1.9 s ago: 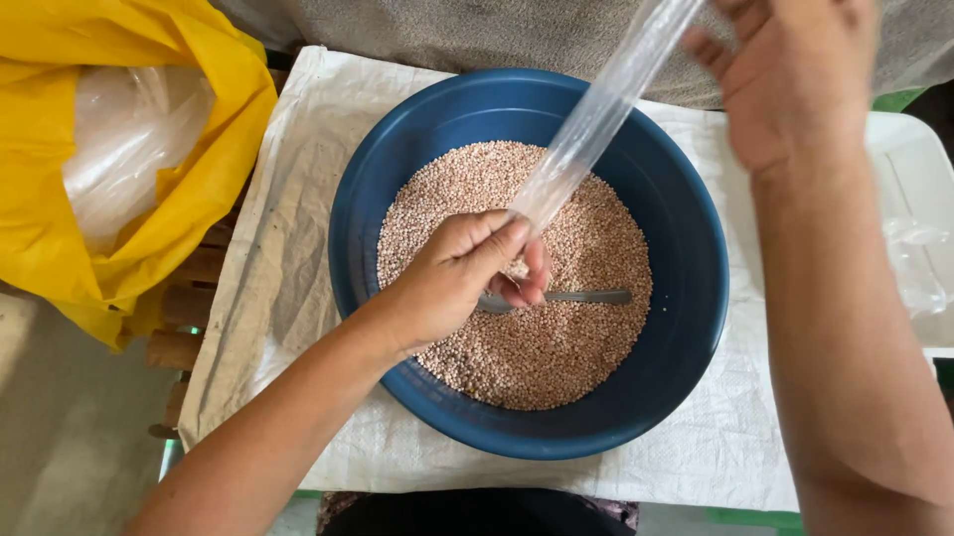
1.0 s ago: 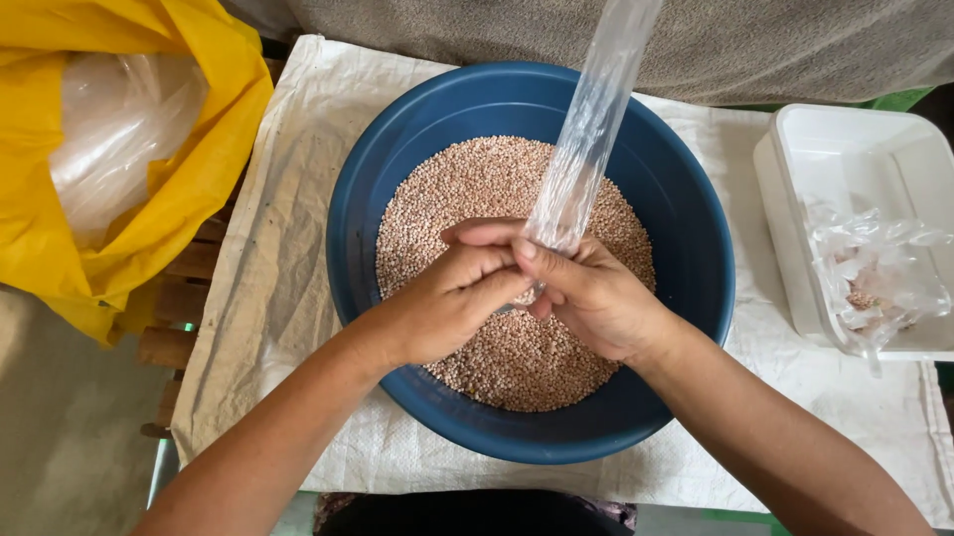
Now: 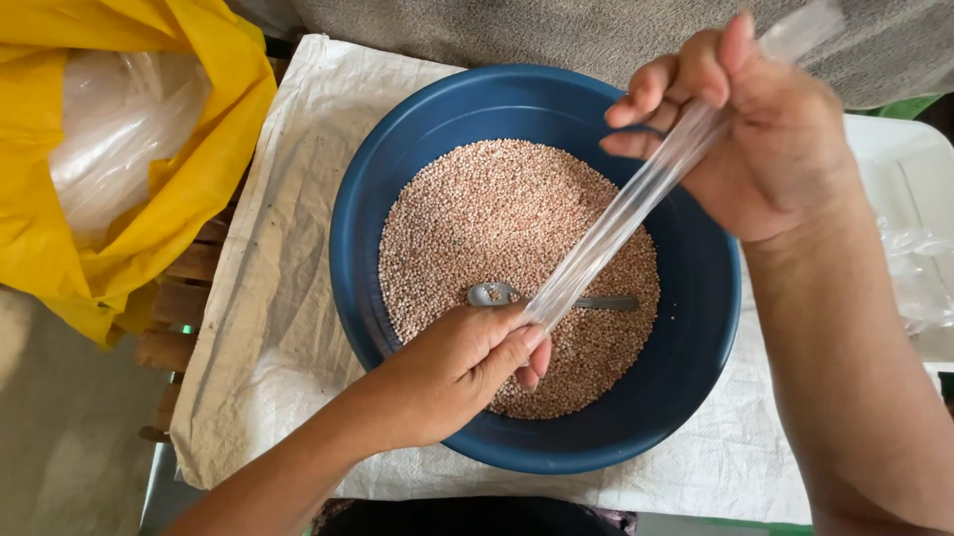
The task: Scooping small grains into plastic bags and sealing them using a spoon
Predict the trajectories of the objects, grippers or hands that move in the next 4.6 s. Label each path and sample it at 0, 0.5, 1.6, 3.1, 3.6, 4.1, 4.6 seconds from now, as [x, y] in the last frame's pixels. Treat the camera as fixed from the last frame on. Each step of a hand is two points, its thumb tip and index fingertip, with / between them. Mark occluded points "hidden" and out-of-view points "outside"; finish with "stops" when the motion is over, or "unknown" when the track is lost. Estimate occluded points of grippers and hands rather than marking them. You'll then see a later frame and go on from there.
clear plastic bag: [644, 191] [644, 172] [626, 173] [492, 82] [520, 96] [521, 88] [528, 63]
left hand: [540, 329]/[537, 374] [553, 292]/[549, 348] [552, 279]/[546, 316] [513, 3]/[516, 22] [571, 64]/[543, 78] [557, 65]/[548, 71] [537, 51]/[540, 49]
right hand: [736, 23]/[714, 107] [744, 139]/[554, 134] outside [517, 187]/[502, 203] [556, 101]/[544, 113] [646, 16]/[626, 44] [551, 87]/[544, 81]

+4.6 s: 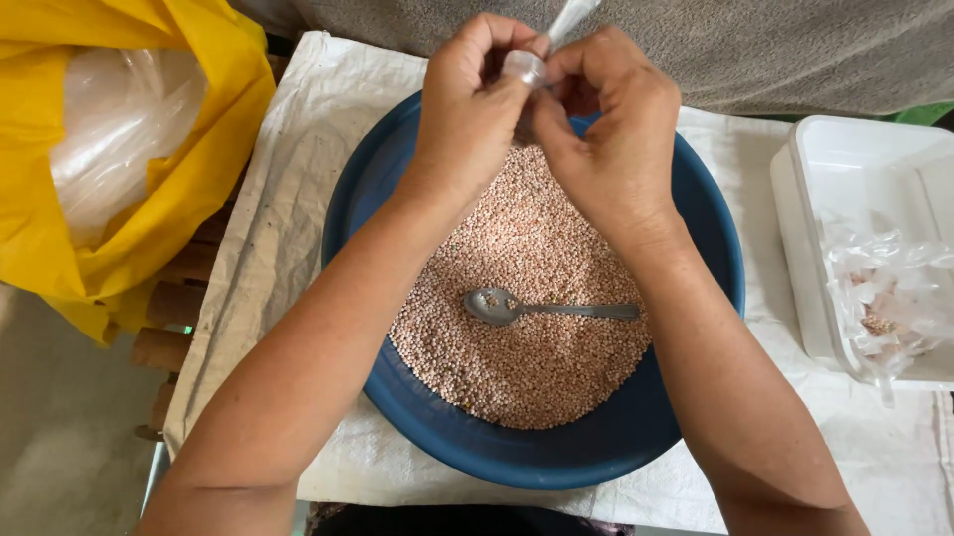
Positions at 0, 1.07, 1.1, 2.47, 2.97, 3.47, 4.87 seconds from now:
clear plastic bag: [528, 67] [555, 59] [556, 56] [784, 37] hidden hidden hidden
clear plastic bag: hidden hidden hidden hidden hidden [111, 135] [558, 177]
left hand: [538, 55]/[541, 52] [554, 43]/[548, 64] [554, 41]/[547, 62] [567, 24]/[549, 24] [130, 142]/[94, 109] [97, 126]/[93, 129] [514, 102]/[489, 84]
right hand: [551, 92]/[544, 87] [576, 47]/[578, 58] [583, 44]/[586, 56] outside [864, 226]/[866, 216] [647, 236]/[639, 193] [600, 232]/[599, 228]

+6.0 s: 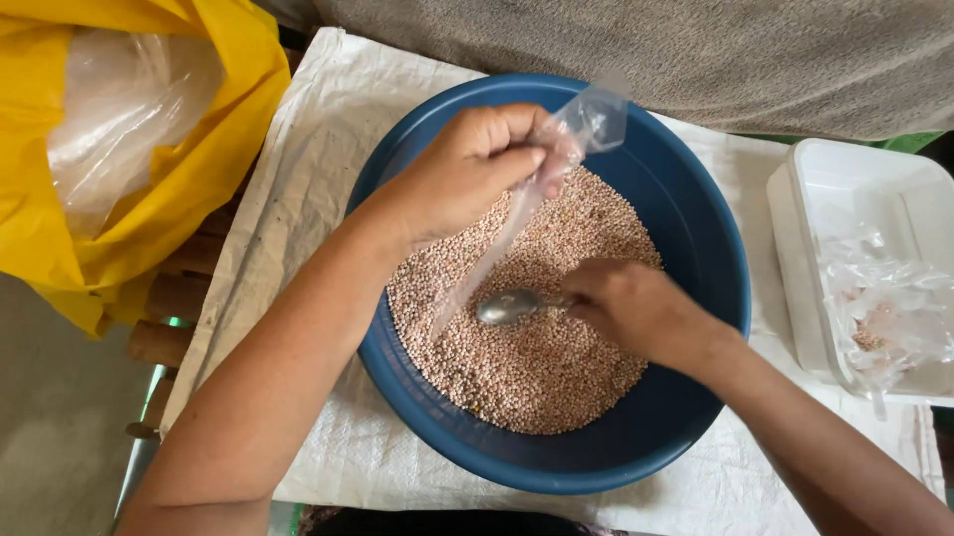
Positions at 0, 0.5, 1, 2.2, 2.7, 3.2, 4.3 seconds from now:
clear plastic bag: [534, 197] [510, 177] [545, 168] [554, 168] [675, 101] [629, 165] [743, 139]
metal spoon: [552, 302] [575, 272] [752, 185] [586, 342] [573, 331] stops
left hand: [549, 156]/[571, 162] [550, 126]/[554, 157] [565, 153]/[572, 160] [587, 181]/[596, 159] [677, 146]/[669, 147] [638, 239]/[646, 176] [649, 228]/[655, 225]
right hand: [572, 312]/[574, 308] [590, 276]/[580, 271] [813, 198]/[789, 173] [623, 326]/[616, 326] [711, 48]/[739, 55] [649, 111]/[666, 120] outside

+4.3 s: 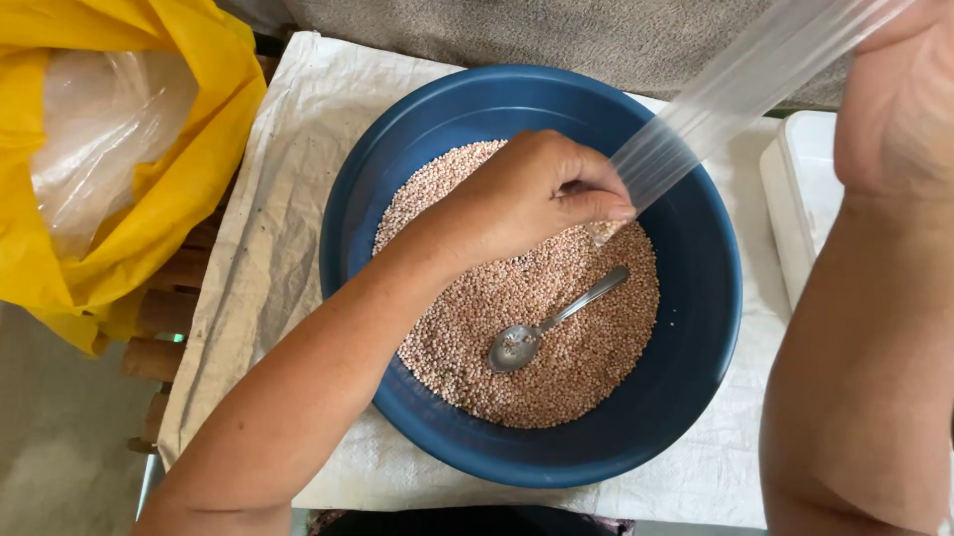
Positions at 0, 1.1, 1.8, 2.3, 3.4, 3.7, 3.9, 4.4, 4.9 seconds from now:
clear plastic bag: [708, 116] [713, 123] [670, 131] [651, 149] [617, 130] [644, 148] [647, 157] [593, 196] [651, 131]
left hand: [623, 211]/[630, 209] [657, 200]/[645, 253] [617, 198]/[596, 250] [561, 220]/[546, 268] [566, 205]/[553, 256] [559, 235]/[542, 283] [557, 242]/[535, 287] [538, 283]/[541, 313] [586, 199]/[571, 189]
right hand: outside outside [733, 42]/[667, 82] [815, 15]/[740, 88] [652, 60]/[579, 98] [763, 23]/[698, 50] [785, 21]/[724, 63] [632, 75]/[611, 82] [726, 43]/[671, 97]

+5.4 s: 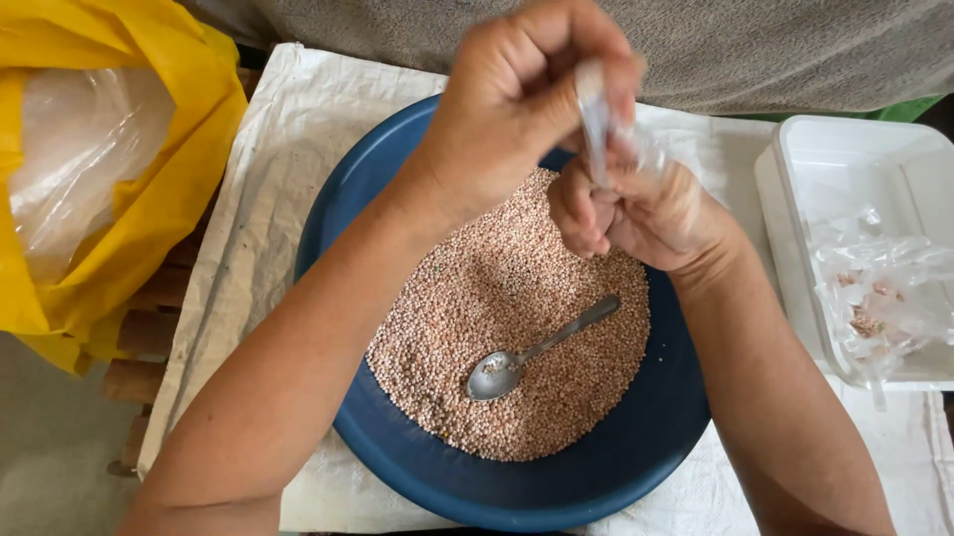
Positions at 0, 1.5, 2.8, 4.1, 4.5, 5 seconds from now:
clear plastic bag: [599, 127] [597, 103] [620, 98] hidden hidden hidden
clear plastic bag: hidden hidden hidden hidden [65, 143] [471, 141]
left hand: [632, 70]/[622, 76] [614, 100]/[624, 109] [632, 136]/[616, 78] [117, 81]/[118, 86] [56, 117]/[53, 130] [488, 128]/[478, 117]
right hand: [607, 188]/[596, 222] [605, 96]/[619, 105] [648, 96]/[645, 99] [882, 189]/[862, 189] [656, 254]/[657, 240] [529, 224]/[478, 187]

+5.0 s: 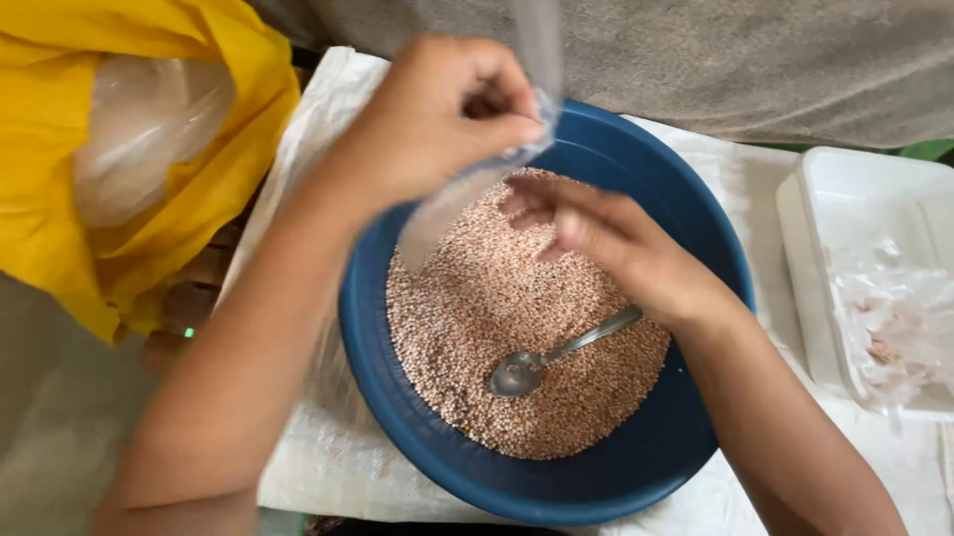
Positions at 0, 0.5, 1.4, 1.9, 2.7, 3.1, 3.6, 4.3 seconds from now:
clear plastic bag: [514, 146] [596, 185] [577, 184] [599, 158] [615, 200] [606, 201] [589, 187] [595, 195]
metal spoon: [563, 351] [563, 351] [562, 349] [585, 321] [819, 196] [741, 161] [656, 353] [819, 169]
left hand: [531, 135]/[524, 123] [594, 232]/[595, 142] [591, 156]/[592, 148] [596, 144]/[591, 156] [612, 183]/[611, 188] [615, 237]/[598, 219] [609, 211]/[616, 190] [606, 218]/[612, 201]
right hand: [571, 223]/[516, 190] [599, 177]/[600, 169] [577, 353]/[569, 338] [604, 328]/[601, 325] [898, 213]/[872, 182] [801, 161]/[804, 150] [673, 355]/[680, 362] [914, 180]/[897, 140]

